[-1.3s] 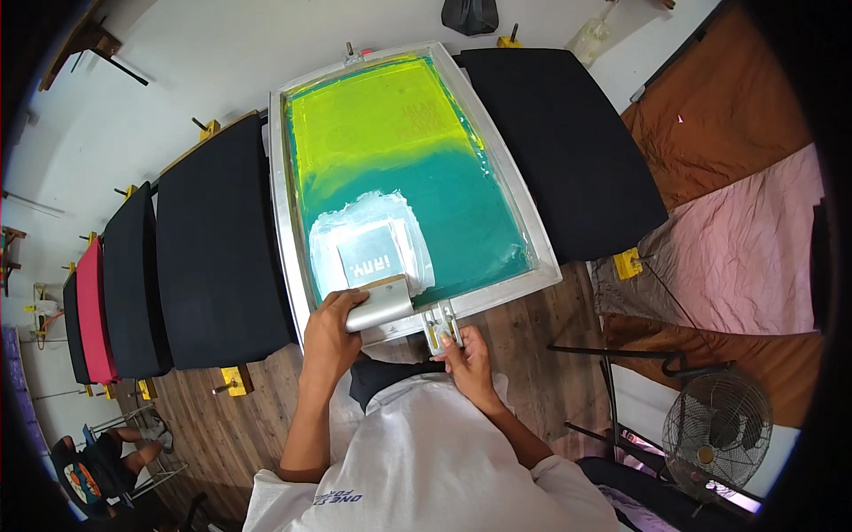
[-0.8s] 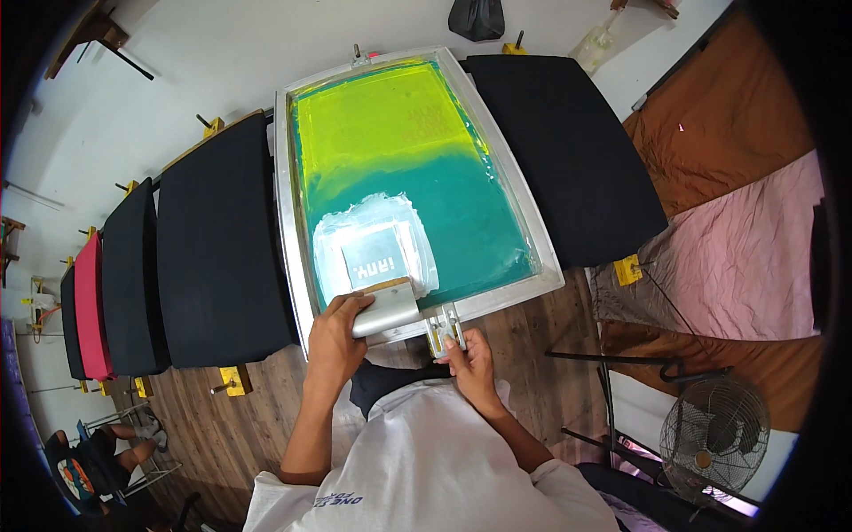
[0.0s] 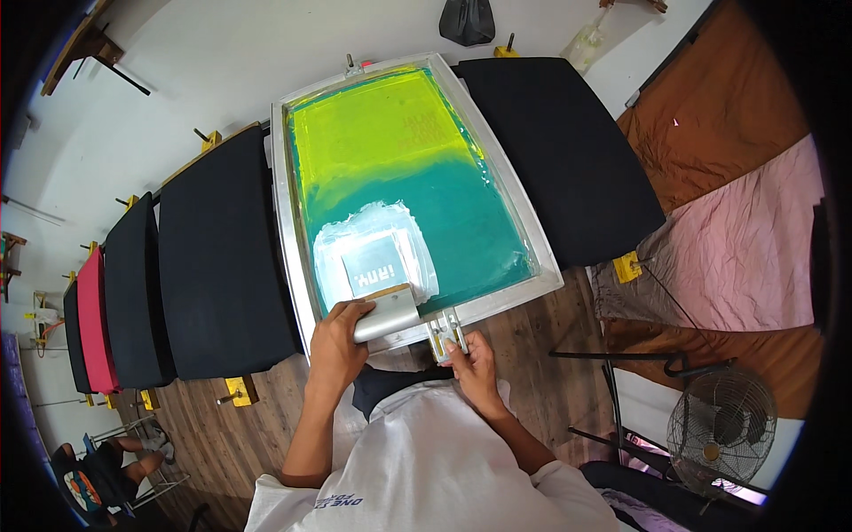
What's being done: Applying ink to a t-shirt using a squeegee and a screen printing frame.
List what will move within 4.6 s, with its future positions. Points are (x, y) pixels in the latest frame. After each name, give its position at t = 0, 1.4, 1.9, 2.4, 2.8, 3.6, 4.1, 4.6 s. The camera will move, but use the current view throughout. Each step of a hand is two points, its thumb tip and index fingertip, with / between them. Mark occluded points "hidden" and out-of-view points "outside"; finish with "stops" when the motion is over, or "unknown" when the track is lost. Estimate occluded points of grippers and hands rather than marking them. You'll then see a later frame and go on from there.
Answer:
metal-handled squeegee: (383, 313) (388, 313) (396, 313) (391, 299) (381, 295) (355, 274) (380, 296) (368, 237)
left hand: (355, 340)/(370, 304) (362, 341)/(374, 304) (370, 339)/(377, 306) (370, 317)/(385, 294) (365, 319)/(376, 286) (336, 296)/(342, 267) (370, 323)/(367, 295) (351, 252)/(361, 233)
right hand: (448, 341)/(455, 348) (452, 343)/(457, 348) (440, 336)/(452, 309) (420, 297)/(407, 288) (403, 299)/(392, 283) (383, 266)/(358, 260) (403, 282)/(379, 285) (398, 241)/(379, 234)

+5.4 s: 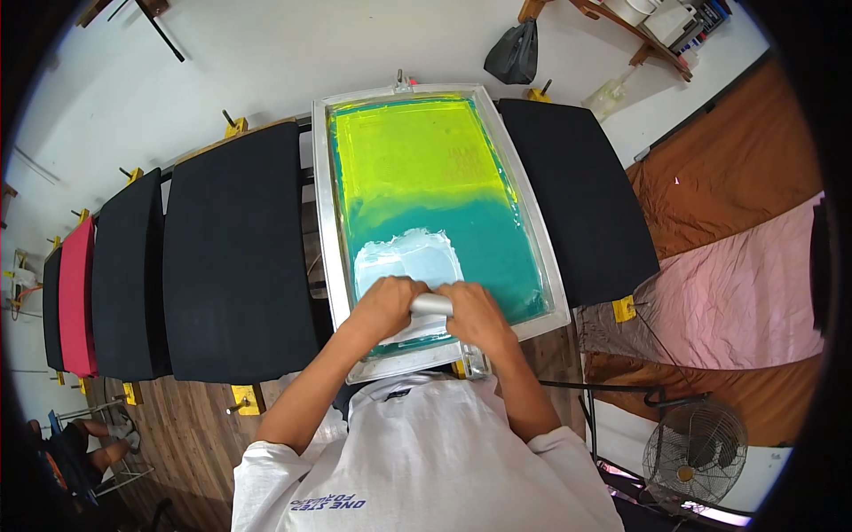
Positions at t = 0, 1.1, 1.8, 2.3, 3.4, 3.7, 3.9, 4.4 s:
metal-handled squeegee: (429, 305) (418, 315) (415, 297) (411, 294) (390, 322) (406, 250) (409, 257) (424, 323)
left hand: (402, 309)/(424, 295) (394, 331)/(409, 309) (394, 314)/(414, 281) (392, 315)/(410, 281) (372, 340)/(382, 312) (386, 263)/(396, 245) (383, 270)/(398, 250) (400, 339)/(416, 311)
right hand: (455, 314)/(439, 295) (448, 318)/(423, 307) (447, 304)/(426, 283) (435, 296)/(420, 278) (420, 316)/(390, 302) (429, 255)/(412, 244) (437, 259)/(416, 248) (451, 323)/(426, 306)

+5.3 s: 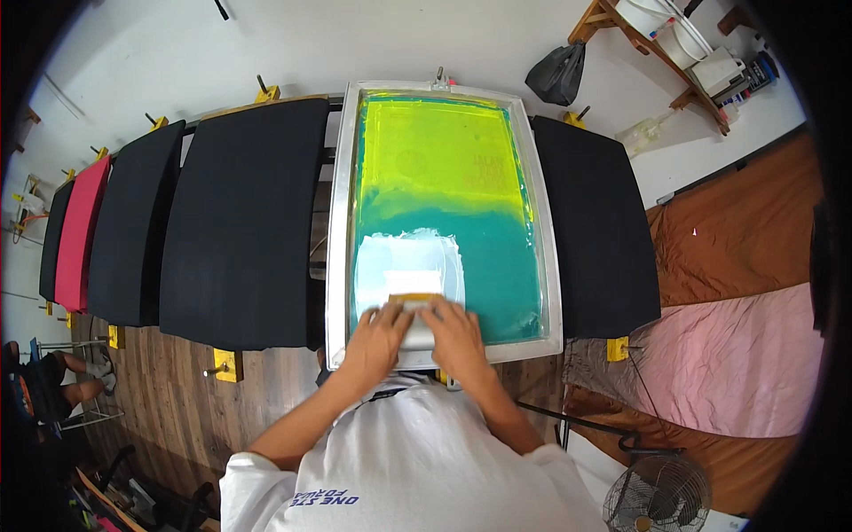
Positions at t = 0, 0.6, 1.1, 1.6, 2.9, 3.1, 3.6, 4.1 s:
metal-handled squeegee: (417, 322) (418, 337) (417, 332) (402, 312) (419, 344) (416, 297) (415, 326) (413, 346)
left hand: (386, 340)/(409, 310) (388, 352)/(409, 324) (390, 349)/(410, 320) (371, 338)/(393, 304) (393, 370)/(410, 337) (387, 313)/(408, 285) (383, 349)/(408, 316) (385, 364)/(406, 333)
right hand: (440, 334)/(421, 312) (443, 351)/(422, 328) (442, 349)/(423, 322) (427, 327)/(407, 304) (445, 362)/(425, 331) (441, 308)/(423, 285) (440, 337)/(421, 315) (439, 356)/(423, 336)

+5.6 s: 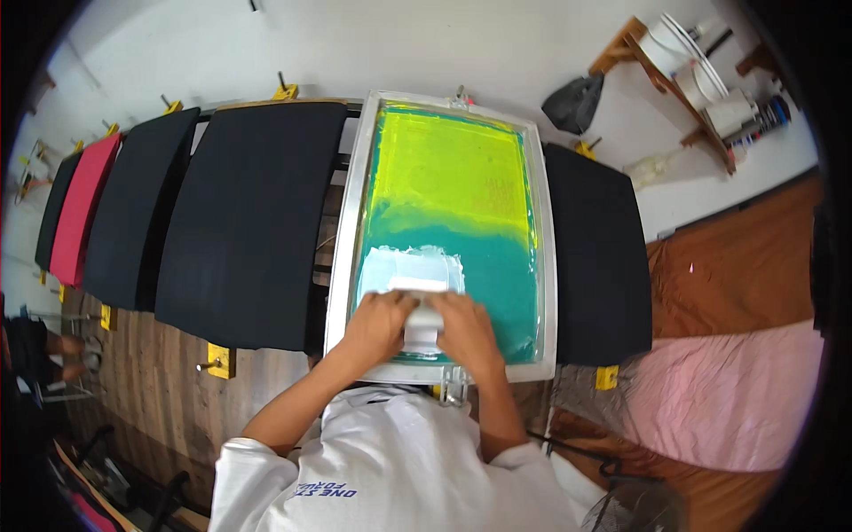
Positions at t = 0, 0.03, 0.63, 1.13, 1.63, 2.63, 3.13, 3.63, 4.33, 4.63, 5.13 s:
metal-handled squeegee: (422, 315) (420, 304) (422, 331) (411, 353) (402, 355) (404, 360) (413, 351) (420, 311) (422, 336) (427, 324) (422, 292)
left hand: (391, 332)/(412, 309) (391, 316)/(411, 293) (391, 343)/(414, 318) (379, 365)/(405, 335) (372, 373)/(402, 343) (374, 388)/(401, 352) (385, 375)/(407, 342) (394, 335)/(415, 300) (398, 356)/(416, 323) (401, 333)/(415, 310) (395, 298)/(416, 278)
right hand: (444, 331)/(430, 308) (443, 313)/(429, 293) (442, 343)/(428, 320) (435, 362)/(416, 334) (421, 366)/(409, 345) (423, 375)/(411, 352) (436, 370)/(418, 343) (443, 332)/(427, 300) (445, 356)/(428, 326) (451, 332)/(429, 306) (444, 303)/(429, 280)

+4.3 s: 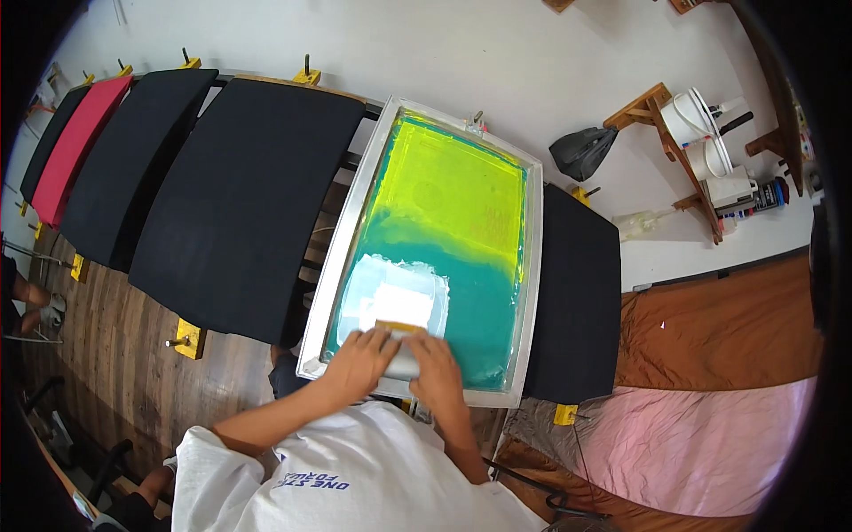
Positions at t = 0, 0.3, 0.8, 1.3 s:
metal-handled squeegee: (399, 350) (408, 339) (407, 308) (387, 374)
left hand: (372, 366)/(397, 337) (381, 344)/(398, 323) (380, 308)/(403, 293) (361, 378)/(386, 359)
right hand: (419, 373)/(408, 341) (428, 351)/(411, 322) (426, 321)/(415, 296) (409, 387)/(399, 360)

